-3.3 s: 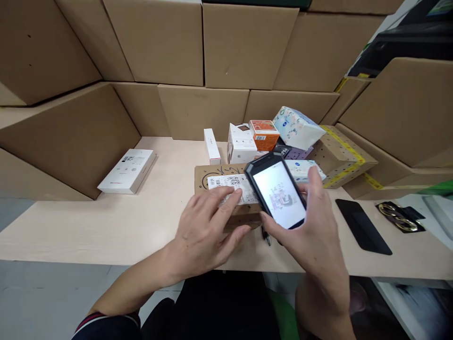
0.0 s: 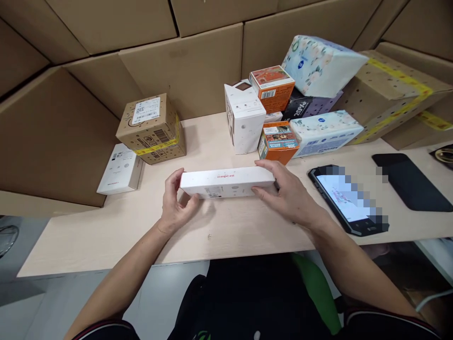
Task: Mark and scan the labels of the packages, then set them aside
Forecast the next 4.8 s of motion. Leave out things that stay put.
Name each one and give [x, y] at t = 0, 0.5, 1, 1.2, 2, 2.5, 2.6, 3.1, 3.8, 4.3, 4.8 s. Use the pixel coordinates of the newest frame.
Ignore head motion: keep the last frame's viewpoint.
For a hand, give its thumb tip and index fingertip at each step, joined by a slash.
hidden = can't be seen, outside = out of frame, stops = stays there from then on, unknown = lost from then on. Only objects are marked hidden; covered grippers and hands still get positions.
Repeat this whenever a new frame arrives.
white power bank box: [227, 182] [232, 185] [231, 186] [230, 185] [228, 176] [230, 177] [231, 178] [232, 180] [231, 181] [242, 192] [232, 195]
black and clear pen: [280, 193] [280, 193] [280, 193] hidden hidden hidden hidden [284, 200] [279, 184] [322, 164] [270, 172]
left hand: [198, 194]/[183, 171] [182, 194]/[191, 189] [187, 186]/[189, 178] [195, 188]/[195, 180] [193, 192]/[183, 170] [188, 190]/[190, 188] [192, 189]/[191, 191] [197, 192]/[192, 188] [203, 191]/[191, 168] [228, 220]/[229, 203] [251, 234]/[262, 220]
right hand: [255, 188]/[253, 164] [264, 197]/[256, 184] [260, 183]/[259, 169] [259, 184]/[257, 164] [266, 176]/[265, 155] [268, 174]/[267, 175] [267, 175]/[266, 176] [275, 176]/[278, 181] [273, 177]/[269, 166] [292, 157]/[281, 161] [242, 173]/[243, 174]

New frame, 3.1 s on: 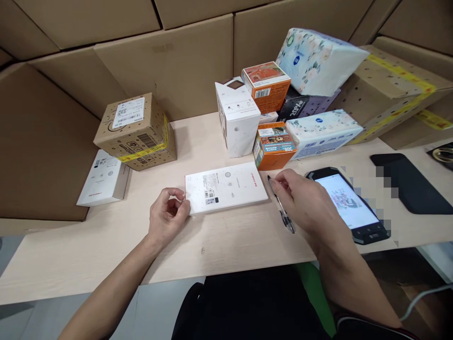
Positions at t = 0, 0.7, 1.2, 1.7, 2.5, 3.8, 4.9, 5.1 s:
black handheld scanner: [347, 204] [347, 204] [347, 204] [347, 204] [347, 204] [347, 204] [326, 191] [299, 195]
white power bank box: [226, 187] [226, 188] [237, 204] [225, 206] [224, 205] [227, 196] [227, 195] [221, 198]
black and clear pen: [282, 207] [275, 191] [327, 180] [262, 181] [255, 182] [293, 205] [278, 194] [278, 194]
left hand: [188, 201]/[182, 198] [195, 200]/[182, 174] [222, 233]/[222, 215] [248, 246]/[260, 232] [248, 245]/[257, 229] [244, 235]/[248, 215] [242, 231]/[247, 212] [246, 240]/[256, 220]
right hand: [272, 182]/[275, 188] [270, 185]/[265, 172] [292, 167]/[279, 170] [236, 182]/[237, 182] [235, 182]/[238, 188] [298, 197]/[280, 181] [309, 203]/[349, 173] [286, 208]/[325, 168]

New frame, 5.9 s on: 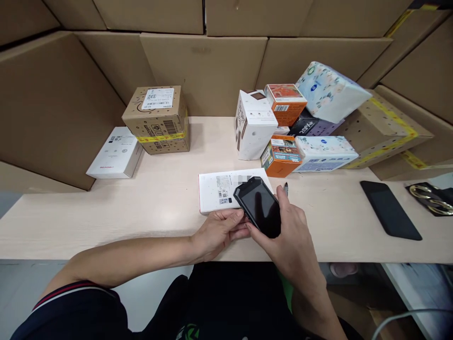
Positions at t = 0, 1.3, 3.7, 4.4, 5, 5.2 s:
black handheld scanner: [259, 207] [257, 207] [339, 207] [351, 217] stops
white power bank box: [229, 191] [229, 191] hidden [135, 97] stops
white Super Meal box: [255, 125] [255, 125] [255, 125] [259, 123] [222, 157] [222, 157]
left hand: [248, 210]/[254, 217] [241, 206]/[245, 212] unknown
right hand: [250, 220]/[279, 184] [244, 221]/[281, 193] [324, 203]/[340, 185] [286, 196]/[287, 179] [259, 183]/[261, 164] [250, 185]/[253, 160]

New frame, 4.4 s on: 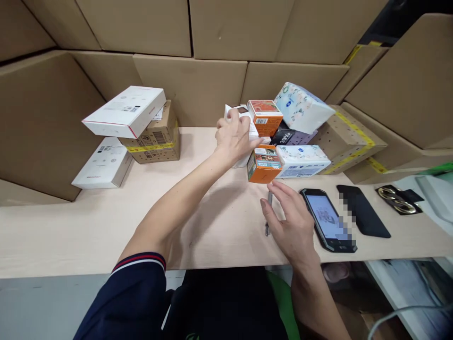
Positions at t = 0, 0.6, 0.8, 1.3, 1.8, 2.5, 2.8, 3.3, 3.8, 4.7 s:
white Super Meal box: [243, 134] [209, 166] [209, 165] [216, 189] [217, 186] [220, 173] [220, 173] [221, 176] [214, 179] [221, 187]
left hand: [264, 140]/[247, 125] [183, 180]/[175, 152] [182, 178]/[175, 149] [189, 171]/[192, 178] [184, 193]/[190, 157] [185, 183]/[194, 176] [188, 201]/[199, 167] [194, 191]/[198, 167] [188, 177]/[192, 181] [194, 186]/[195, 174]
right hand: [266, 201]/[266, 185] [244, 190]/[245, 172] [236, 192]/[238, 168] [244, 195]/[237, 183] [247, 198]/[244, 199] [249, 191]/[248, 180] [248, 193]/[246, 182] [255, 185]/[249, 186] [260, 203]/[262, 206] [314, 223]/[343, 203]

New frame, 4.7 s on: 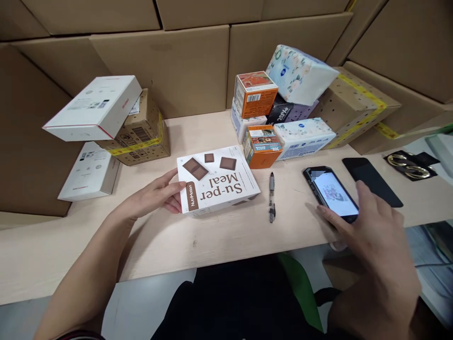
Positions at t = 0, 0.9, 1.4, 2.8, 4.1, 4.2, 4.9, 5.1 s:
black handheld scanner: [332, 195] [294, 195] [233, 207] [239, 215] [247, 259] [246, 253] [242, 249] [233, 247]
black and clear pen: [272, 196] [272, 196] [272, 196] [272, 196] [242, 154] [240, 156] [287, 158] [288, 193]
white Super Meal box: [217, 180] [198, 185] stops
left hand: [187, 184]/[188, 170] [224, 238]/[236, 232] [212, 204]/[237, 204] [219, 216]/[246, 204] [245, 327]/[266, 253] [247, 304]/[260, 256] [245, 291]/[257, 255] [240, 273]/[252, 246]
right hand: [320, 205]/[351, 179] [285, 213]/[321, 175] [230, 225]/[255, 192] [229, 238]/[261, 206] [218, 162]/[224, 168] [216, 164]/[221, 170] [250, 156]/[245, 153] [285, 182]/[271, 173]

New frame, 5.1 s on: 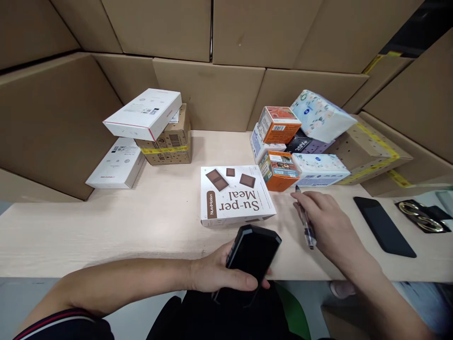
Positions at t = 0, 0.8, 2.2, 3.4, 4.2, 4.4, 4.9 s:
black handheld scanner: [248, 262] [298, 268] [261, 232] hidden [367, 252] [369, 240] [387, 265]
white Super Meal box: [236, 195] [236, 195] [236, 195] [249, 197] [171, 183] [158, 181] [155, 172]
left hand: [259, 288]/[267, 265] [260, 228]/[275, 220] [232, 207]/[246, 210] [239, 232]/[244, 181] unknown

